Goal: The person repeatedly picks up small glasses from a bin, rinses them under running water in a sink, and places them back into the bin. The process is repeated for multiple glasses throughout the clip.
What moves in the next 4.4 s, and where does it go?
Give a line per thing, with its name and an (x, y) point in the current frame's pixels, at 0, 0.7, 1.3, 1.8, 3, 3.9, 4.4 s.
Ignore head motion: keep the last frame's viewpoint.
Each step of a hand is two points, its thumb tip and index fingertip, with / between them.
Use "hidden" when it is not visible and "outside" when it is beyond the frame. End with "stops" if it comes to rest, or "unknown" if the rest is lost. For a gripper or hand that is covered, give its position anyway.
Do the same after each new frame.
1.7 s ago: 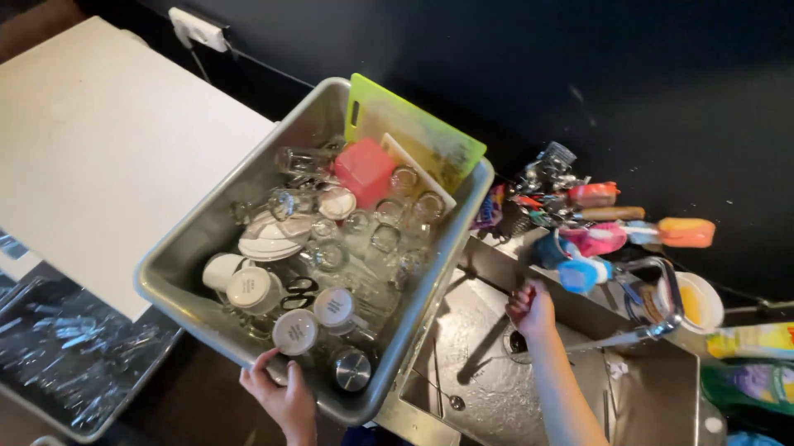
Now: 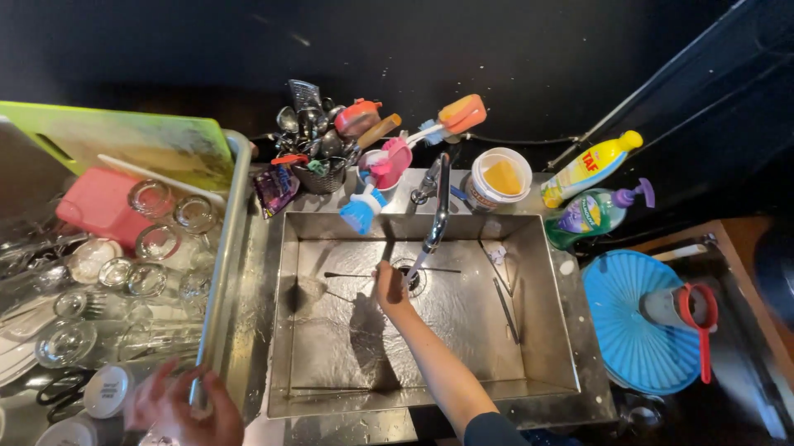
small metal spoon: (390, 270) (416, 269) hidden hidden (340, 144) hidden hidden
long dark stirring spoon: (372, 274) (372, 274) (372, 274) (372, 274) (372, 274) (372, 274) (411, 273)
right hand: (373, 264)/(378, 277) (412, 278)/(422, 271) (413, 273)/(407, 274) (405, 280)/(399, 281) (411, 272)/(407, 278) (431, 310)/(436, 299) (395, 291)/(404, 272)

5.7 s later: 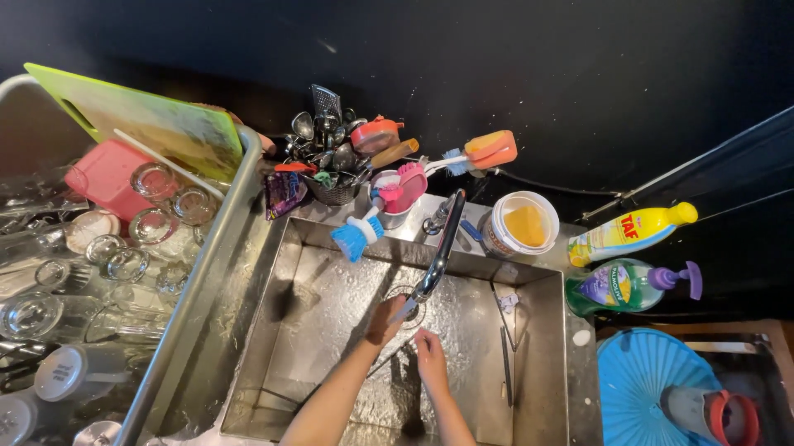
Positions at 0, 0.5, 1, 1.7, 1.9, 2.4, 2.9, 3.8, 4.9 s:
long dark stirring spoon: (378, 359) (371, 340) (381, 356) (376, 323) (375, 313) (371, 286) (298, 146) hidden hidden
thin metal stirrer: (283, 398) (283, 398) (283, 398) (283, 398) (283, 398) (283, 398) (283, 398) (307, 400) (358, 342)
thin metal rod: hidden hidden hidden (379, 400) (379, 400) (379, 400) (379, 400) (379, 400) (429, 330)
left hand: (407, 299)/(408, 306) (389, 323)/(389, 315) (410, 309)/(410, 302) (394, 321)/(396, 318) (394, 316)/(397, 314) (356, 263)/(376, 255) (281, 130)/(296, 113) (313, 300)/(320, 298) (338, 349)/(343, 347)
right hand: (415, 335)/(415, 332) (375, 283)/(368, 287) (389, 325)/(391, 321) (392, 306)/(389, 300) (388, 305)/(389, 300) (375, 298)/(369, 301) (418, 326)/(412, 327) (323, 408)/(312, 396) (435, 357)/(439, 356)

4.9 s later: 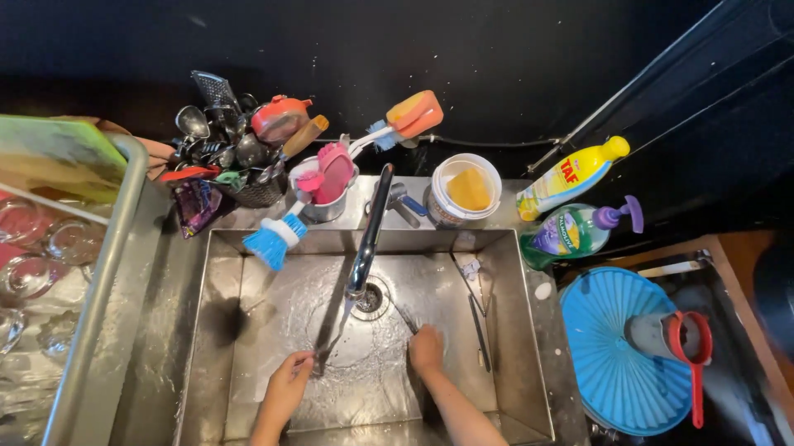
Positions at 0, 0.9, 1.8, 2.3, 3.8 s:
thin metal stirrer: (324, 351) (350, 328) hidden hidden (274, 319)
thin metal rod: (403, 316) (452, 287) (442, 275) (438, 266) (304, 295)
black straws: (479, 332) (479, 324) (484, 321) (482, 289) (360, 347)
left hand: (309, 359)/(315, 354) (337, 357)/(340, 352) (329, 355)/(336, 353) (330, 351)/(336, 350) (343, 300)/(335, 304)
right hand: (417, 339)/(420, 337) (464, 313)/(461, 304) (472, 294)/(470, 292) (465, 266)/(464, 263) (353, 316)/(340, 310)

